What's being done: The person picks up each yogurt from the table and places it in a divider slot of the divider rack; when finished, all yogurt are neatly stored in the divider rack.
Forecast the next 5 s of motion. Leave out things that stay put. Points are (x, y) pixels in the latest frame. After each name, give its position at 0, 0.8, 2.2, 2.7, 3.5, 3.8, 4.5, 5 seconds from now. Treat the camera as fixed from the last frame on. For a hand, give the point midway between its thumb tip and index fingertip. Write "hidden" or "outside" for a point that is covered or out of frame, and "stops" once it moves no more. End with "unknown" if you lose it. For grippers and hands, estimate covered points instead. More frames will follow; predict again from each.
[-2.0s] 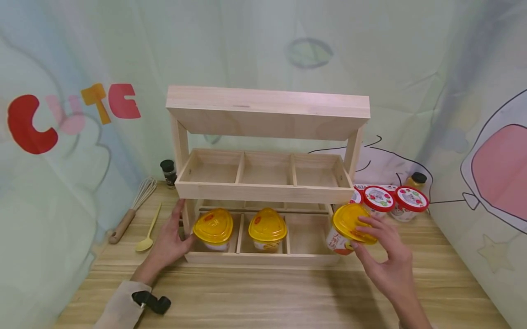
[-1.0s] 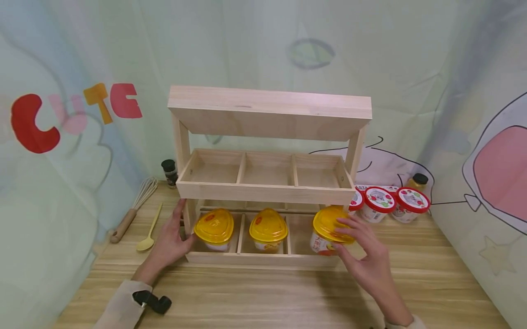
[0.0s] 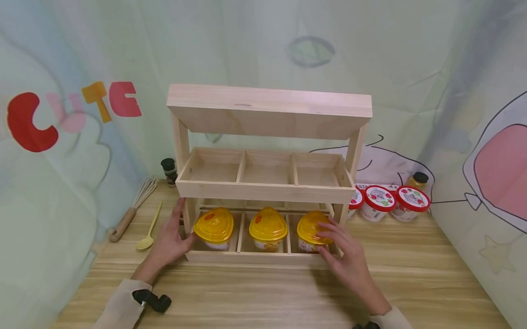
right hand: (307, 241) (307, 236) (339, 220) (340, 214) (341, 209) (337, 208) (335, 201) (332, 200)

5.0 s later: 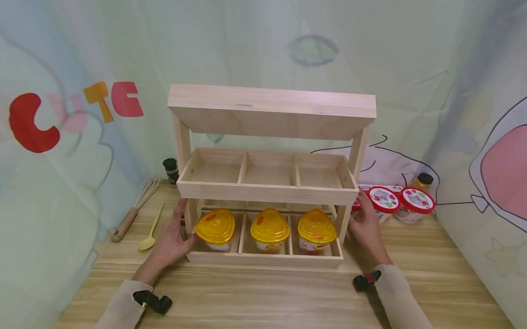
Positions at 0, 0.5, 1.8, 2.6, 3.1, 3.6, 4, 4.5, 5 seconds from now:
red-lidded strawberry yogurt cup: (357, 205) (356, 205) (361, 197) (373, 188) (381, 181) (389, 170) (391, 167) (390, 165) (388, 162)
right hand: (335, 201) (334, 202) (341, 195) (356, 188) (366, 181) (374, 173) (377, 170) (377, 169) (375, 166)

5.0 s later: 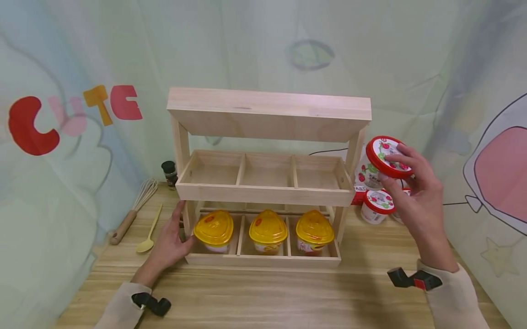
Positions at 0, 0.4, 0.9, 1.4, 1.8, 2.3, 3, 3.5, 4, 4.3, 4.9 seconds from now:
red-lidded strawberry yogurt cup: (384, 163) (375, 163) (360, 164) (347, 162) (336, 159) (316, 156) (284, 153) (268, 154) (249, 152) (237, 151) (225, 153)
right hand: (371, 167) (363, 168) (350, 168) (337, 166) (327, 163) (308, 159) (276, 157) (260, 159) (240, 157) (229, 156) (216, 158)

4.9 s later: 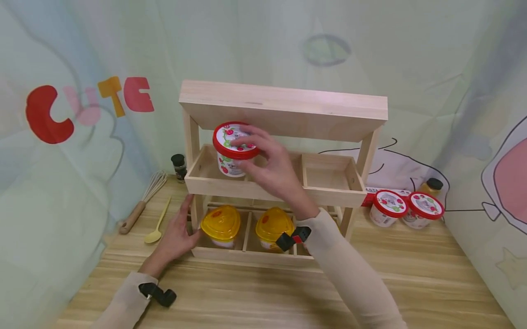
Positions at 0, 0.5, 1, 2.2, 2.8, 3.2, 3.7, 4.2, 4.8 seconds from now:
red-lidded strawberry yogurt cup: (235, 149) (225, 154) (220, 157) stops
right hand: (226, 153) (215, 158) (210, 161) (212, 168) (239, 156) (258, 158) (283, 163) (301, 164) (328, 170)

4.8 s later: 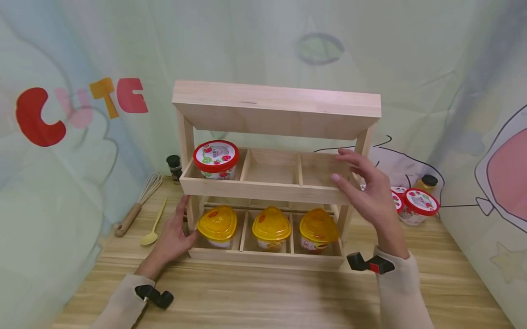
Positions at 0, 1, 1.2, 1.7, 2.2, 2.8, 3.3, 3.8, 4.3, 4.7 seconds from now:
red-lidded strawberry yogurt cup: (396, 203) (396, 203) (396, 203) (396, 203) (396, 203) (396, 203) (385, 203) (384, 201) (384, 201) (385, 197)
right hand: (323, 168) (369, 170) (376, 170) (381, 180) (380, 188) (375, 193) (371, 195) (367, 199) (367, 198) (370, 194)

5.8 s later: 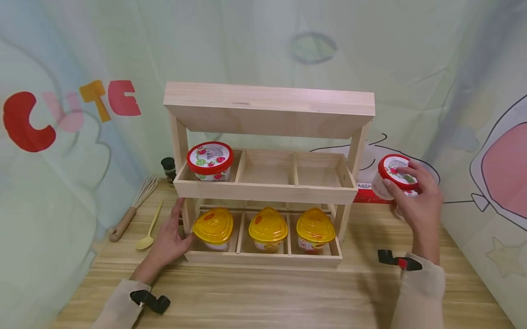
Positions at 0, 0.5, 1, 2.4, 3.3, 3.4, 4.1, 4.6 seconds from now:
red-lidded strawberry yogurt cup: (396, 177) (400, 172) (400, 168) (363, 157) (302, 156) (295, 154) (275, 158) (268, 163)
right hand: (381, 174) (386, 170) (387, 168) (353, 163) (292, 161) (285, 160) (263, 164) (256, 170)

